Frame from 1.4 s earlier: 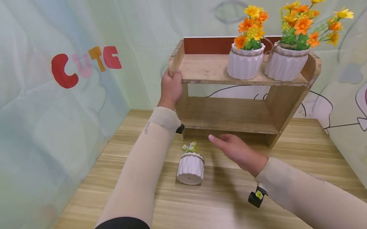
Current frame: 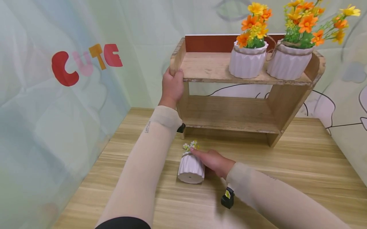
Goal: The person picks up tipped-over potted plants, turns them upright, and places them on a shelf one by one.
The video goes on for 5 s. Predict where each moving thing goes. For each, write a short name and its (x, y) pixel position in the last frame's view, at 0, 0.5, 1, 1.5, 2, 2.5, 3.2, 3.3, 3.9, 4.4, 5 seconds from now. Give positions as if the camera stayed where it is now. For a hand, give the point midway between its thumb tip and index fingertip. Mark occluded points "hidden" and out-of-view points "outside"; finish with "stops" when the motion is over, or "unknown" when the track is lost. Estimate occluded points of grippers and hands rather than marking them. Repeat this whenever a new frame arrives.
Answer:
white ribbed pot with small white and yellow flowers: (192, 166) (191, 167) (191, 167) (192, 166) (195, 162) (195, 163) (196, 166) (196, 166) (197, 166) (197, 166) (201, 164)
right hand: (188, 154) (183, 157) (182, 157) (185, 159) (190, 155) (189, 157) (191, 163) (191, 164) (190, 163) (188, 163) (192, 159)

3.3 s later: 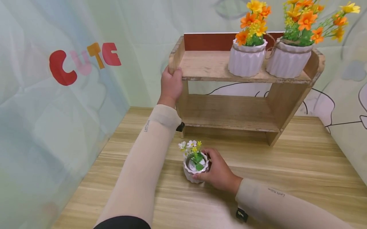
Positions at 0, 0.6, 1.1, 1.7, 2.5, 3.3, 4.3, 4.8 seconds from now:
white ribbed pot with small white and yellow flowers: (196, 165) (196, 165) (196, 165) (200, 163) (206, 139) (210, 112) (209, 71) (203, 57)
right hand: (190, 163) (189, 163) (187, 162) (191, 158) (198, 135) (202, 106) (199, 62) (194, 49)

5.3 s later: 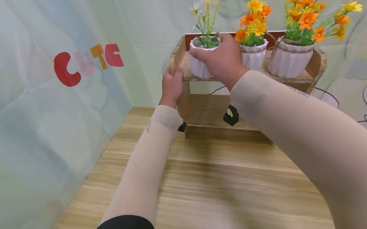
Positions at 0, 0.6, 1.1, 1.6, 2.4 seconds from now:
right hand: (199, 43) (195, 43) (200, 49) (213, 77) (245, 114)

